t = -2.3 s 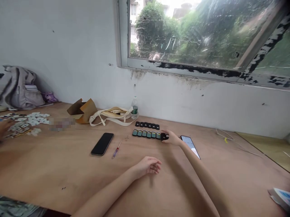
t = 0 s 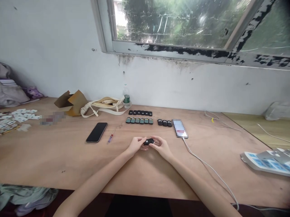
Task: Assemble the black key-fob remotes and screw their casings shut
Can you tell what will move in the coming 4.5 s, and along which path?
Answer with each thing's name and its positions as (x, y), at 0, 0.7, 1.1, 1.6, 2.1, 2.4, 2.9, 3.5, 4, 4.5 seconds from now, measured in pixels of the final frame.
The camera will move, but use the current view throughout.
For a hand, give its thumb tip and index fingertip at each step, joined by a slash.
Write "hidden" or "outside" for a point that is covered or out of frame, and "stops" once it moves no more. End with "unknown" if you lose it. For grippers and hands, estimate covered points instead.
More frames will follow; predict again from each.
black key-fob remote: (149, 142) (154, 132) (158, 119) (155, 121) stops
black key-fob back cover: (150, 113) (150, 113) (150, 113) (150, 113) (150, 113) (153, 111) (152, 120) (152, 118) (148, 138) (150, 139)
black key-fob front shell with chrome trim: (151, 121) (151, 121) (151, 121) (151, 121) (151, 121) (151, 121) (151, 121) (151, 120) (148, 139) (149, 140)
left hand: (148, 137)/(148, 142) (151, 140)/(150, 141) (150, 141)/(150, 143) (149, 142)/(150, 144) (150, 141)/(150, 144) (149, 141)/(150, 143) (150, 142)/(150, 144) (150, 140)/(149, 143) (148, 137)/(151, 136) (150, 142)/(151, 135)
right hand: (150, 143)/(151, 137) (153, 136)/(153, 128) (157, 122)/(156, 114) (155, 125)/(155, 119) (150, 116)/(148, 110) (150, 114)/(150, 109) (150, 123)/(149, 117) (150, 122)/(149, 117) (146, 143)/(148, 133) (148, 145)/(150, 134)

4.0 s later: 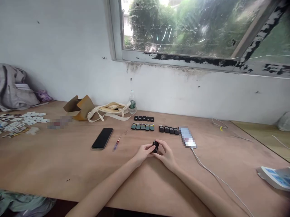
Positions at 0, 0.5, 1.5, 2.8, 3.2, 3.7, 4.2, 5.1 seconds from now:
black key-fob back cover: (156, 146) (157, 148) (156, 149) (157, 152) (157, 153) (158, 155) (157, 150) (157, 152)
black key-fob front shell with chrome trim: (155, 148) (156, 149) (155, 150) (156, 153) (156, 154) (157, 155) (156, 151) (156, 153)
left hand: (155, 146)/(158, 145) (159, 151)/(158, 143) (155, 152)/(158, 147) (155, 155)/(158, 150) (154, 155)/(158, 150) (155, 158)/(158, 153) (156, 153)/(159, 148) (156, 154)/(157, 153)
right hand: (153, 152)/(155, 141) (155, 155)/(157, 143) (160, 152)/(160, 150) (160, 154)/(164, 154) (159, 156)/(160, 154) (160, 157)/(163, 157) (159, 153)/(158, 147) (159, 156)/(160, 158)

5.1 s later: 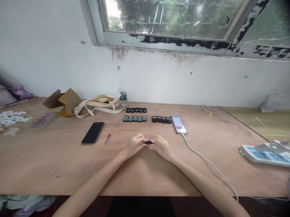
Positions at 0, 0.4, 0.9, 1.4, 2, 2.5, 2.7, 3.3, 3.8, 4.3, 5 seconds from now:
black key-fob back cover: (148, 142) (147, 139) (150, 137) (150, 138) (149, 142) (149, 144) (147, 138) (149, 139) (150, 141) (150, 137) (149, 136)
black key-fob front shell with chrome trim: (148, 143) (147, 140) (149, 138) (150, 140) (149, 143) (149, 145) (147, 138) (148, 140) (148, 140) (145, 140) (144, 138)
left hand: (148, 143)/(149, 142) (147, 142)/(148, 139) (150, 143)/(151, 136) (152, 145)/(151, 136) (151, 142)/(152, 137) (150, 145)/(151, 137) (149, 144)/(148, 130) (149, 141)/(149, 134) (150, 143)/(149, 138) (146, 136)/(149, 133) (145, 134)/(148, 132)
right hand: (151, 145)/(152, 147) (152, 141)/(152, 140) (150, 140)/(149, 135) (150, 142)/(150, 136) (150, 146)/(148, 139) (149, 146)/(148, 141) (149, 148)/(148, 134) (150, 145)/(148, 136) (151, 143)/(148, 136) (152, 137)/(149, 130) (152, 135)/(148, 130)

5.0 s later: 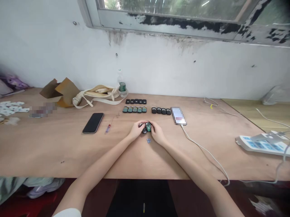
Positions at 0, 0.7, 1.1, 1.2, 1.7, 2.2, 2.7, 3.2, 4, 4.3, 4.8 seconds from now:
left hand: (145, 124)/(148, 122) (144, 125)/(148, 123) (143, 125)/(147, 123) (143, 125)/(147, 123) (143, 125)/(147, 124) (143, 125)/(147, 123) (147, 134)/(145, 122) (147, 133)/(145, 122) (145, 130)/(144, 120) (145, 131)/(145, 120) (145, 134)/(145, 123)
right hand: (152, 126)/(147, 121) (155, 126)/(151, 124) (154, 143)/(149, 141) (146, 176)/(140, 176) (141, 216)/(140, 206) (145, 169)/(143, 163) (155, 122)/(154, 120) (154, 123)/(151, 122) (149, 139)/(152, 139) (148, 144)/(148, 139) (148, 138)/(148, 138)

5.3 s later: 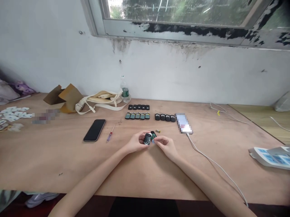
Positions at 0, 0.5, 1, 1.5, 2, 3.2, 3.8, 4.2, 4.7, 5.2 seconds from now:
black key-fob front shell with chrome trim: (148, 139) (153, 142) (151, 140) (151, 141) (152, 142) (152, 142) (148, 138) (143, 135) (144, 136) (147, 137)
blue rubber button pad: (154, 141) (153, 142) (152, 143) (151, 144) (152, 145) (151, 145) (148, 141) (141, 138) (143, 137) (145, 137)
left hand: (149, 147)/(151, 133) (155, 152)/(154, 135) (152, 142)/(152, 133) (152, 142)/(152, 134) (154, 145)/(154, 135) (153, 143)/(153, 137) (148, 138)/(148, 131) (142, 135)/(142, 129) (146, 140)/(146, 131) (145, 140)/(148, 133)
right hand: (155, 141)/(154, 141) (153, 146)/(150, 147) (157, 141)/(155, 140) (153, 143)/(153, 140) (153, 143)/(153, 140) (152, 143)/(153, 143) (156, 139)/(154, 137) (154, 138)/(151, 130) (154, 141)/(151, 134) (157, 139)/(156, 135)

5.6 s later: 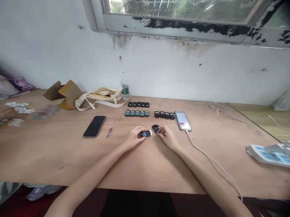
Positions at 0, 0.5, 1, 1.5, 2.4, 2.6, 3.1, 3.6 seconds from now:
black key-fob front shell with chrome trim: (146, 134) (149, 138) (152, 137) (150, 137) stops
green circuit board: (159, 130) (158, 134) (154, 137) (149, 138) stops
left hand: (145, 137)/(148, 131) (152, 142)/(153, 135) (151, 140)/(152, 139) (150, 141)/(151, 135) (148, 143)/(150, 130) (148, 143)/(150, 131) (149, 143)/(150, 138) (148, 143)/(148, 142)
right hand: (158, 133)/(158, 129) (157, 136)/(157, 131) (153, 139)/(154, 134) (154, 141)/(154, 135) (153, 141)/(148, 139) stops

